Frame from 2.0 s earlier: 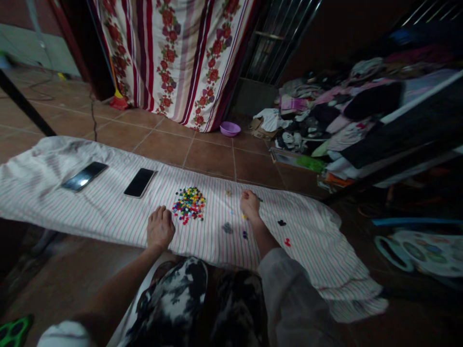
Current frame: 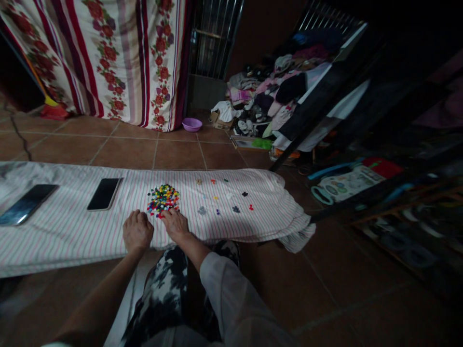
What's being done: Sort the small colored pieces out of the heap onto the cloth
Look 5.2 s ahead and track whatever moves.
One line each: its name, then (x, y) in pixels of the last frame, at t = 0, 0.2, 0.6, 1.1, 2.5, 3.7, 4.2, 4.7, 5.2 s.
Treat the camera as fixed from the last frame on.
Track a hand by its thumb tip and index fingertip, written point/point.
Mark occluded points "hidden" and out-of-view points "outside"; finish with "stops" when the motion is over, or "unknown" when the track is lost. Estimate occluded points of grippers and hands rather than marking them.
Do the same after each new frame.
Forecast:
small red piece: (162, 217) (164, 215) (174, 218) (240, 208) (252, 207) stops
right hand: (161, 219)/(161, 216) (162, 218)/(162, 217) (175, 221)/(170, 216) (241, 210)/(238, 206) (256, 209)/(253, 204) (182, 214)/(178, 209) (180, 213)/(180, 212) stops

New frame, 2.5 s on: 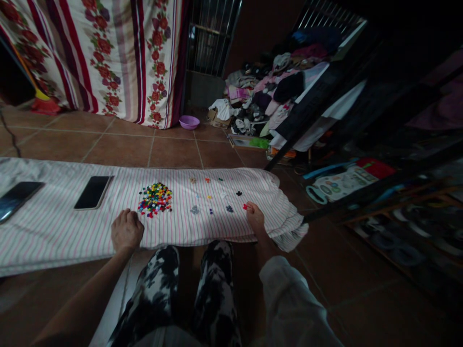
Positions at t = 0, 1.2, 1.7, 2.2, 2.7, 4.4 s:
small yellow-orange piece: hidden (170, 208) (171, 209) (173, 210) (174, 209) (184, 193)
left hand: (136, 219)/(136, 215) (136, 220)/(136, 214) (136, 220)/(137, 215) (136, 219)/(137, 215) (137, 219)/(137, 216) (151, 239)/(140, 216)
right hand: (250, 209)/(247, 204) (174, 213)/(170, 208) (172, 213)/(172, 211) (175, 212)/(174, 210) (176, 213)/(174, 211) (188, 196)/(184, 195)

